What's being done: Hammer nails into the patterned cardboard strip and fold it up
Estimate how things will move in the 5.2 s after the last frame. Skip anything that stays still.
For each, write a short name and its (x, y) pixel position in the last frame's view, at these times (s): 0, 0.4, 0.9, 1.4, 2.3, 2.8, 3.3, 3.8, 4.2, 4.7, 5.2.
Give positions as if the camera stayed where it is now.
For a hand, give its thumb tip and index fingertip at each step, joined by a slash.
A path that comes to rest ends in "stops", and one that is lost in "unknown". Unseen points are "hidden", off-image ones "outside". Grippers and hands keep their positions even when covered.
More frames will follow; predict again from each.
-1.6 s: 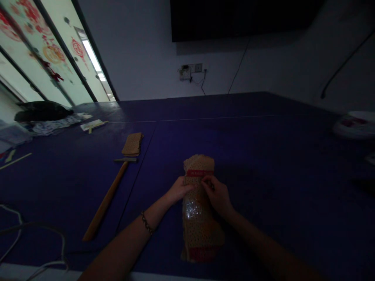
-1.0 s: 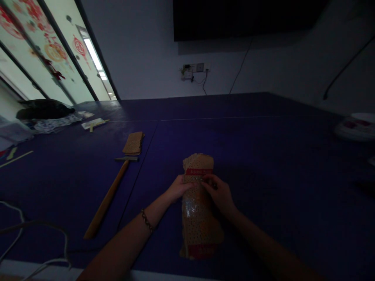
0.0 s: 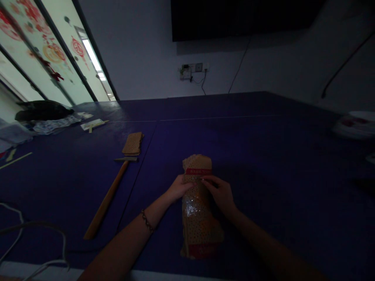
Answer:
patterned cardboard strip with red bands: (199, 207) (198, 206) (199, 206) (202, 210) (201, 209) (201, 209) (202, 209) (200, 206) (200, 205) (200, 206) (205, 213)
left hand: (198, 185)/(199, 180) (197, 184)/(198, 179) (198, 185)/(199, 180) (201, 187)/(202, 184) (199, 187)/(201, 185) (199, 187)/(201, 184) (199, 187)/(201, 183) (198, 184)/(200, 180) (198, 184)/(199, 180) (198, 184)/(199, 180) (202, 191)/(204, 186)
right hand: (204, 181)/(202, 182) (220, 174)/(223, 184) (207, 177)/(208, 177) (201, 182)/(202, 184) (201, 183)/(201, 183) (202, 182)/(200, 182) (201, 183)/(198, 181) (204, 187)/(201, 187) (219, 172)/(218, 176) (212, 173)/(216, 181) (200, 184)/(200, 185)

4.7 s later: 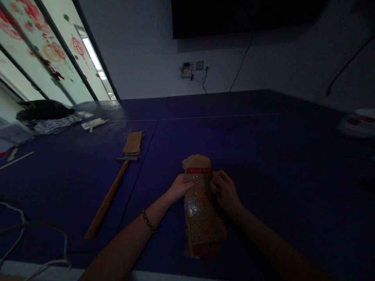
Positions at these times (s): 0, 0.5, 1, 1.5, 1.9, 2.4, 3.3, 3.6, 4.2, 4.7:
patterned cardboard strip with red bands: (201, 206) (206, 213) (205, 211) (202, 206) (200, 202) (202, 205) (203, 205) (204, 204) (202, 204) (200, 200)
left hand: (199, 184)/(200, 180) (203, 191)/(205, 186) (202, 188)/(203, 185) (201, 185)/(202, 179) (198, 181)/(198, 173) (201, 184)/(201, 178) (202, 186)/(202, 176) (201, 186)/(202, 180) (199, 186)/(200, 178) (198, 185)/(199, 177)
right hand: (213, 173)/(218, 181) (202, 183)/(201, 184) (202, 182)/(202, 181) (205, 181)/(204, 181) (217, 173)/(219, 183) (206, 179)/(209, 180) (202, 182)/(202, 181) stops

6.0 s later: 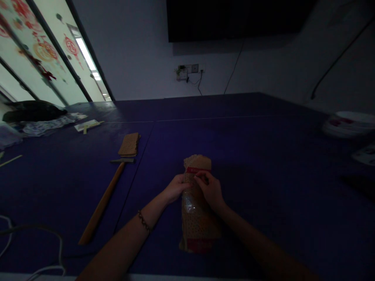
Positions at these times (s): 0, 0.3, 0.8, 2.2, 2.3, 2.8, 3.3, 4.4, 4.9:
patterned cardboard strip with red bands: (198, 204) (198, 204) (194, 198) (138, 139) (127, 134) (131, 142) stops
left hand: (195, 187)/(197, 182) (195, 188)/(197, 182) (191, 182)/(193, 174) (131, 154)/(131, 152) (121, 146)/(121, 145) (121, 148)/(120, 148) (123, 176)/(117, 175) (183, 209)/(186, 211) (181, 206)/(183, 205)
right hand: (195, 177)/(196, 178) (194, 178)/(193, 179) (210, 175)/(210, 180) (204, 173)/(200, 175) (205, 172)/(200, 176) (205, 173)/(200, 177) (204, 171)/(201, 178) (201, 176)/(199, 178) (193, 184)/(182, 188)

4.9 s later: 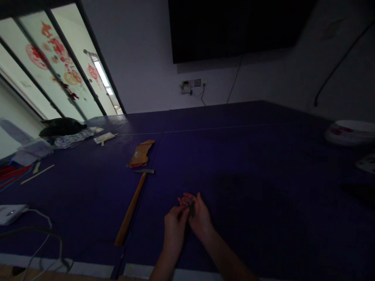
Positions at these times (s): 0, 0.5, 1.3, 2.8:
left hand: (187, 211)/(190, 210) (189, 211)/(191, 215) (192, 215)/(192, 215) (126, 196)/(127, 201)

